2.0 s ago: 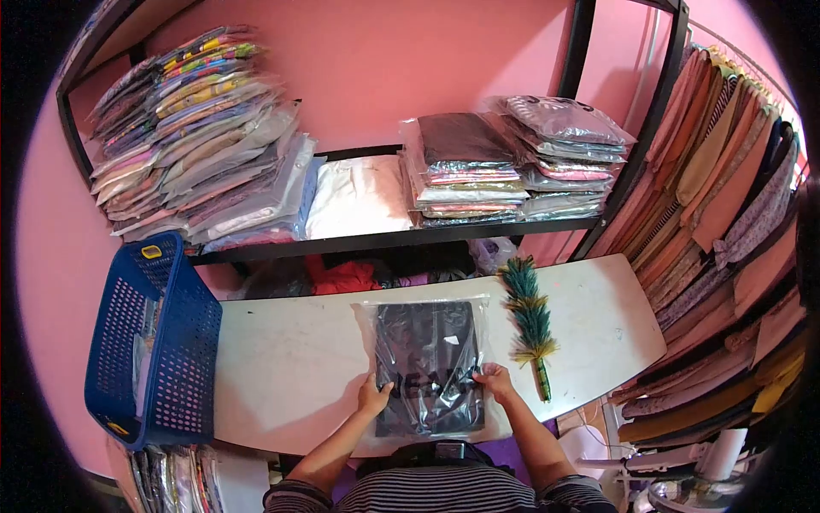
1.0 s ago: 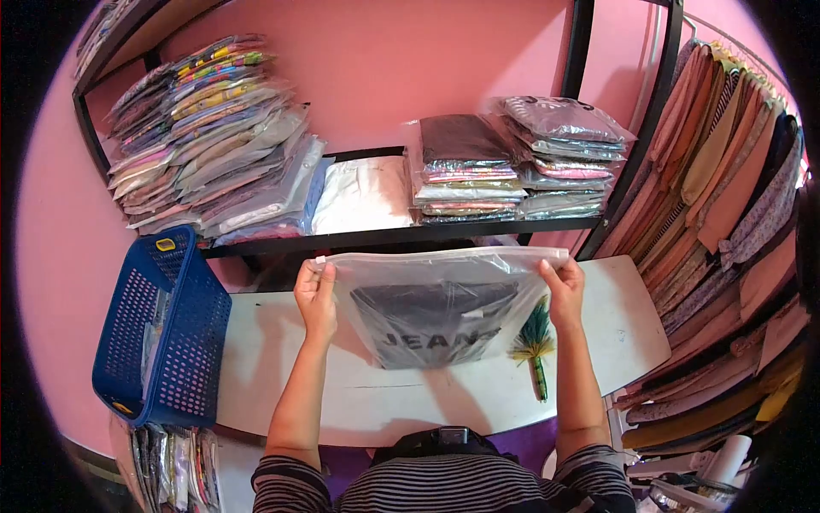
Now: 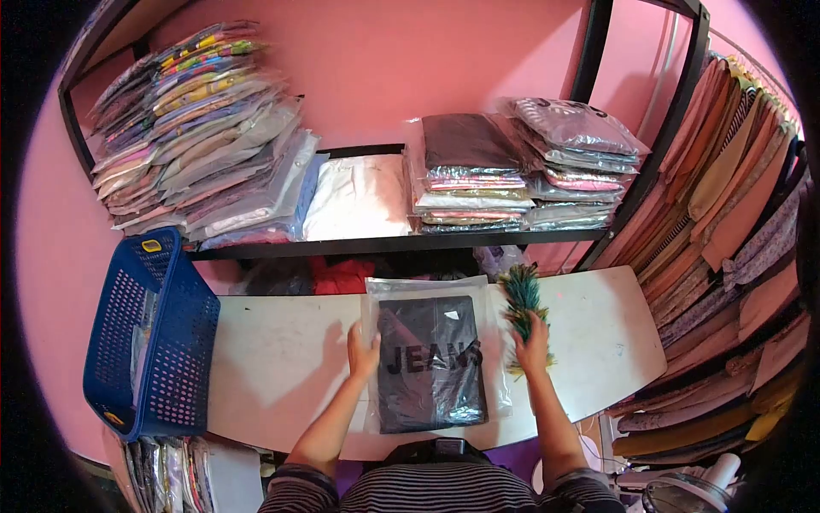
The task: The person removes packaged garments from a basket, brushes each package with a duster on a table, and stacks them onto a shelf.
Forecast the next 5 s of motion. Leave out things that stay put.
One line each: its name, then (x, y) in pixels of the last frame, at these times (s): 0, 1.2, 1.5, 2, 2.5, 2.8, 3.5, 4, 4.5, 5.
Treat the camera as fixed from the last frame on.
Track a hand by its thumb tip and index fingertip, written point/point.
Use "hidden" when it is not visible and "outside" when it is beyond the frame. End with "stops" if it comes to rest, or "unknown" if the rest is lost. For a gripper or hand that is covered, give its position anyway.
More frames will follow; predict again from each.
dark jeans in clear JEANS bag: (430, 359) (432, 358) (432, 361) (433, 357) (428, 336) (434, 361) (434, 357) (436, 350) (454, 368) (454, 365)
green feather duster: (524, 312) (467, 338) (550, 330) (549, 330) (546, 329) (528, 327) (438, 392) (542, 335) (548, 329) (549, 334)
left hand: (378, 336)/(358, 320) (394, 421)/(373, 399) (398, 372)/(360, 355) (387, 341)/(389, 339) (487, 335)/(478, 316) (419, 392)/(399, 370) (390, 403)/(381, 387) (417, 362)/(415, 347) (483, 398)/(475, 366) (400, 386)/(374, 374)
right hand: (518, 334)/(533, 312) (515, 391)/(529, 391) (560, 378)/(550, 394) (560, 376)/(550, 393) (558, 377)/(550, 393) (542, 392)/(541, 405) (507, 425)/(518, 419) (554, 386)/(547, 400) (552, 393)/(548, 405) (553, 390)/(559, 397)

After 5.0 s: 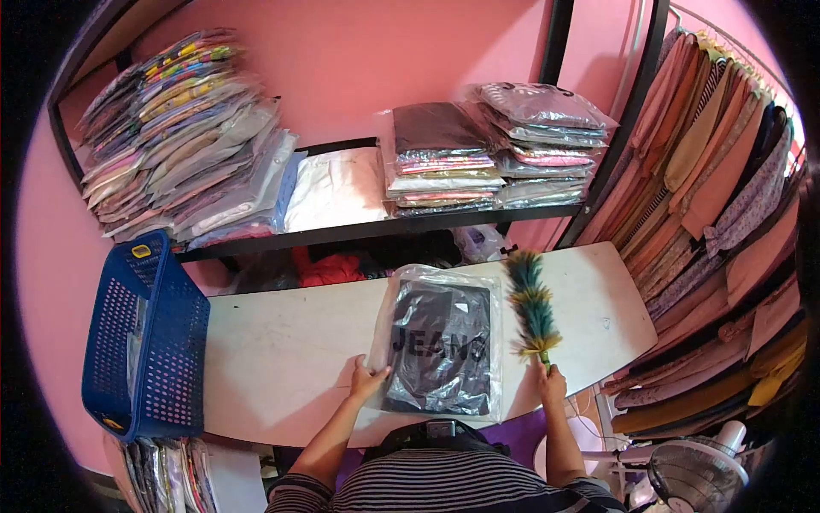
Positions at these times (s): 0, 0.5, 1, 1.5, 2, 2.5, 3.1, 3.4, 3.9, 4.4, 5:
dark jeans in clear JEANS bag: (439, 346) (435, 348) (394, 313) (324, 178) (331, 182) (338, 185) (346, 195) (347, 193) (335, 181) stops
left hand: (387, 369)/(361, 360) (406, 370)/(373, 359) (366, 359)/(349, 343) (292, 191)/(271, 176) (297, 195)/(284, 178) (325, 170)/(312, 161) (332, 165)/(319, 156) (326, 155)/(312, 148) (314, 188)/(302, 179) (305, 219)/(304, 197) (291, 303)/(271, 279)
right hand: (540, 364)/(548, 372) (476, 360)/(489, 353) (439, 345)/(442, 335) (350, 172)/(359, 162) (361, 188)/(375, 167) (335, 171)/(349, 157) (340, 165)/(351, 152) (342, 155)/(364, 142) (337, 187)/(359, 171) (355, 212)/(349, 188) (410, 318)/(424, 289)

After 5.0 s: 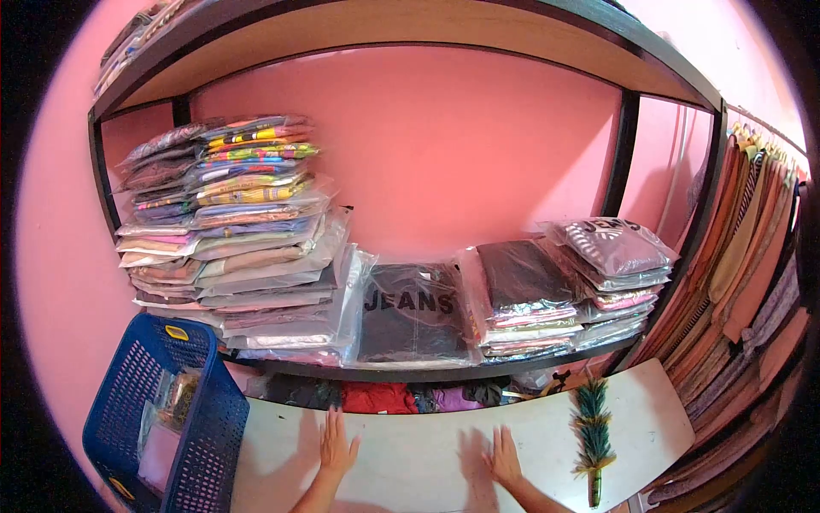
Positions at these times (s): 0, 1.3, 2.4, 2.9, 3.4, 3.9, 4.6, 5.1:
lilac garment in clear PLAY bag: (158, 455) (158, 455) (200, 470) (181, 470) (136, 446) (143, 421) (450, 478) (457, 493)
left hand: (361, 438)/(339, 412) outside (164, 443)/(151, 435) (158, 446)/(157, 443) (124, 428)/(122, 418) (99, 435)/(85, 400) (378, 490)/(351, 488) (384, 489)/(366, 479)
right hand: (481, 455)/(498, 429) (489, 509)/(508, 493) outside/(420, 510) outside/(418, 510) outside/(420, 509) outside/(409, 494) (511, 490)/(520, 477) outside/(517, 503)

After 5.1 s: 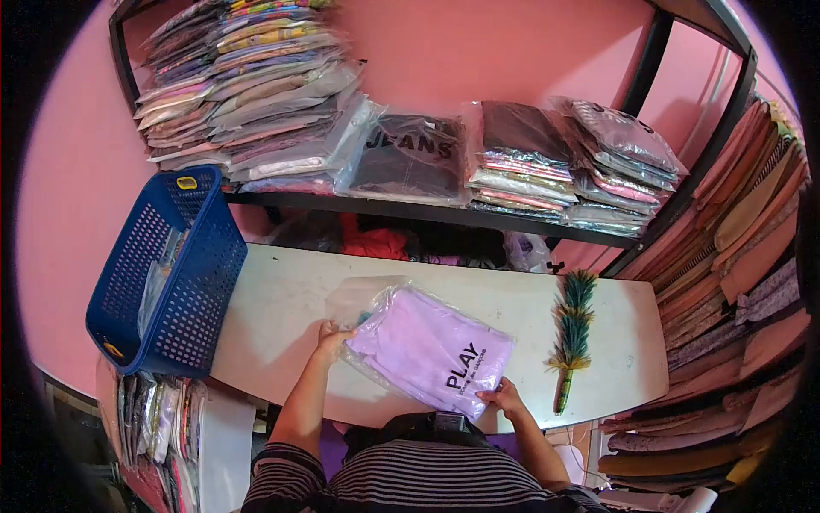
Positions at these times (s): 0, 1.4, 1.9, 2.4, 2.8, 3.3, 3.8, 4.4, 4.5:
green feather duster: (571, 335) (461, 289) (525, 302) (529, 308) (529, 308) (529, 308) (534, 319) (495, 321) (419, 379)
lilac garment in clear PLAY bag: (427, 351) (416, 336) (416, 336) (415, 339) (427, 264) (434, 278) (433, 354) stops
left hand: (356, 333)/(342, 321) (378, 400)/(367, 375) (359, 379)/(358, 374) (383, 277)/(382, 287) (362, 224)/(373, 229) (365, 285)/(368, 284) (371, 414)/(384, 411) stops
right hand: (476, 395)/(483, 379) (490, 337)/(499, 332) (534, 355)/(541, 362) (462, 284)/(467, 289) (506, 242)/(499, 244) (528, 317)/(526, 313) (539, 378)/(552, 371) (511, 377)/(521, 379) (492, 403)/(502, 399)

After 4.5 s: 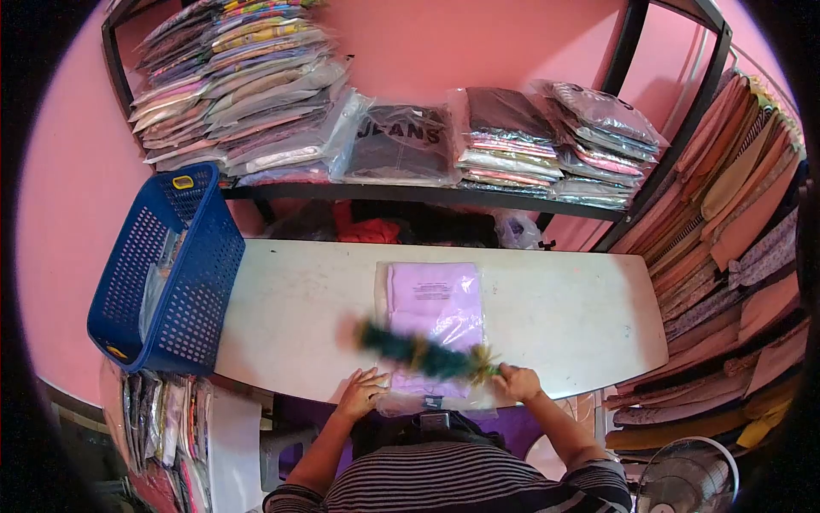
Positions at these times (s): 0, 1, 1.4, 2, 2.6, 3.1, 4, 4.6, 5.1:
green feather duster: (423, 355) (529, 309) (529, 309) (530, 303) (547, 295) (551, 300) (551, 300) (451, 326) (503, 306)
left hand: (382, 395)/(388, 392) (388, 361)/(380, 371) (390, 358)/(381, 354) (411, 382)/(407, 356) (403, 382)/(403, 354) (388, 372)/(391, 357) (394, 289)/(392, 290) stops
right hand: (496, 376)/(505, 371) (483, 358)/(491, 361) (457, 378)/(455, 355) (542, 352)/(550, 348) (544, 343)/(558, 331) (482, 364)/(482, 347) (516, 301)/(536, 280) (507, 381)/(514, 374) (524, 365)/(531, 366)

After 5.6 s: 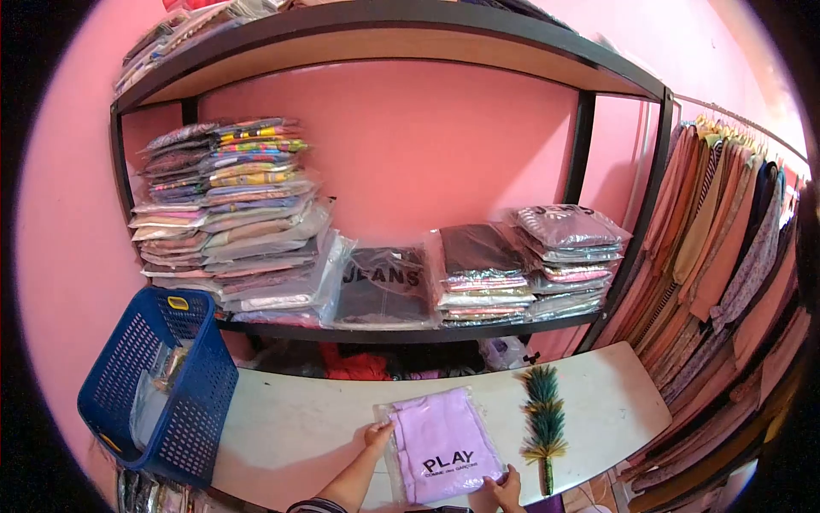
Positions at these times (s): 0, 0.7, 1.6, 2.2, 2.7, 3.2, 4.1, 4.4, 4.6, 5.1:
lilac garment in clear PLAY bag: (442, 444) (389, 374) (382, 277) stops
dark garment in gold-printed bag: (167, 364) (167, 364) (167, 364) (167, 364) (167, 364) (167, 364) (203, 376) (206, 377) (205, 377) (197, 368)
left hand: (393, 424)/(390, 427) (346, 343)/(338, 345) (349, 316)/(353, 295) (344, 315)/(350, 297) (296, 452)/(300, 440) (146, 382)/(147, 376) (182, 380)/(170, 376) (181, 377)/(167, 375) (186, 381)/(169, 375) (176, 367)/(174, 360)
right hand: (492, 477)/(508, 466) (433, 421)/(441, 417) (408, 316)/(414, 297) (415, 318)/(415, 303) (403, 468)/(404, 446) (397, 468)/(403, 456) (392, 467)/(396, 455) (385, 466)/(386, 455) (384, 466)/(385, 454) (391, 469)/(398, 457)

